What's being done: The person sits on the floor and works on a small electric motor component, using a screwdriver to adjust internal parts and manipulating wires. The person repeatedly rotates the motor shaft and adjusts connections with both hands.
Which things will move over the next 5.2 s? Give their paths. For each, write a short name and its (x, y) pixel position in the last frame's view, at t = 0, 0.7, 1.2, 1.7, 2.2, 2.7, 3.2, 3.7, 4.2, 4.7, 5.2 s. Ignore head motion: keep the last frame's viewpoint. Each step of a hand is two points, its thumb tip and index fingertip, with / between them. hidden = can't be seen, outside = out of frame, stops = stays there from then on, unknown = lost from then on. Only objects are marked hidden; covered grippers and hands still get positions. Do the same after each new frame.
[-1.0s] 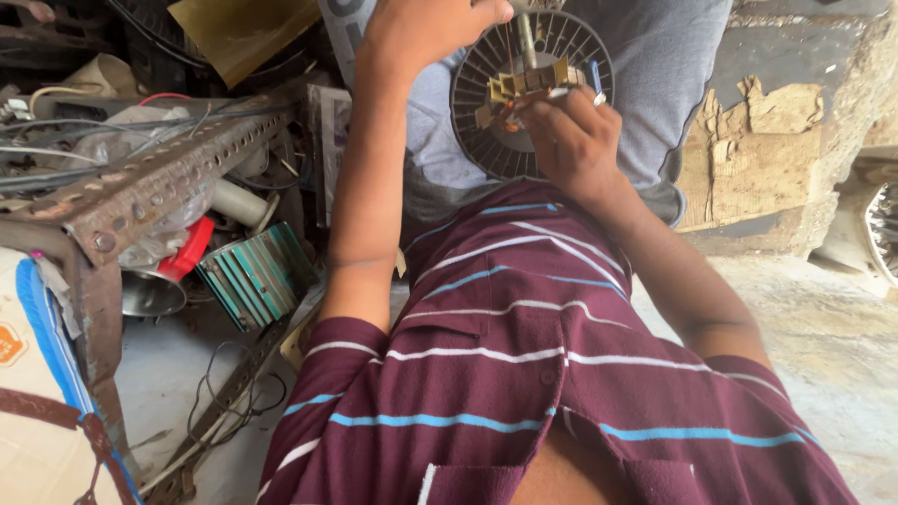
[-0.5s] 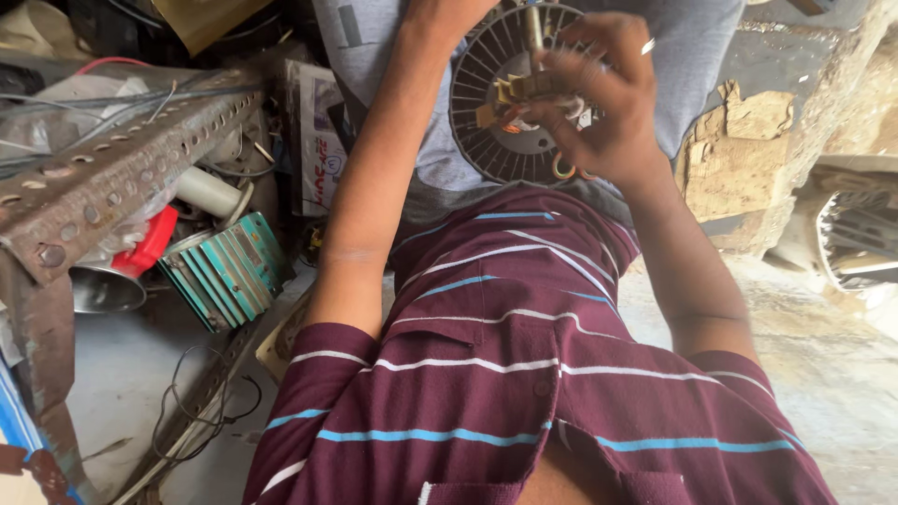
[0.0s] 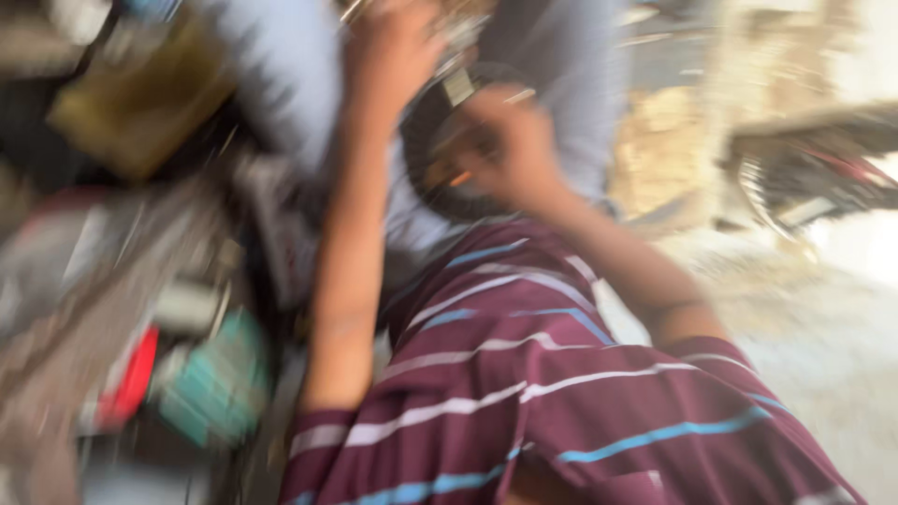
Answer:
small electric motor assembly with metal shaft: (474, 137) (472, 143) (469, 146) (470, 136) (464, 127) (457, 126) (454, 126) (457, 120) stops
left hand: (446, 41)/(435, 20) (439, 51)/(423, 45) (436, 46)/(419, 41) (433, 40)/(416, 41) (431, 38)/(417, 37) (433, 29)/(417, 27) (432, 35)/(416, 32) (431, 32)/(416, 28) (431, 32)/(415, 29) (428, 37)/(411, 34) (428, 49)/(422, 41)
right hand: (464, 153)/(469, 125) (453, 132)/(463, 83) (446, 190)/(454, 129) (452, 194)/(455, 128) (443, 166)/(447, 117) (433, 163)/(440, 117) (432, 164)/(438, 120) (441, 162)/(442, 114) stops

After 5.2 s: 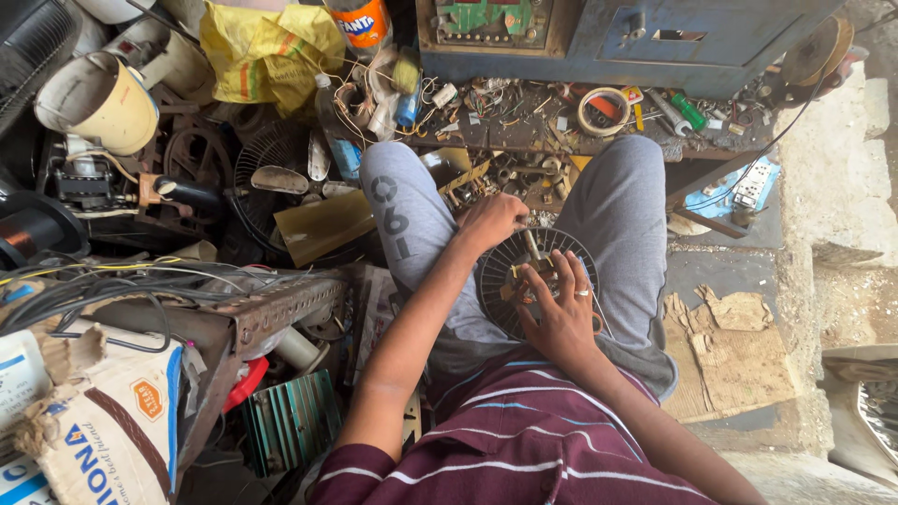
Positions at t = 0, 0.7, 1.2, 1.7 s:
left hand: (527, 224)/(524, 219) (533, 225)/(531, 217) (537, 205)/(527, 201) (535, 209)/(520, 207)
right hand: (521, 308)/(525, 267) (525, 300)/(530, 266) (521, 314)/(538, 266) (549, 244)/(548, 242)

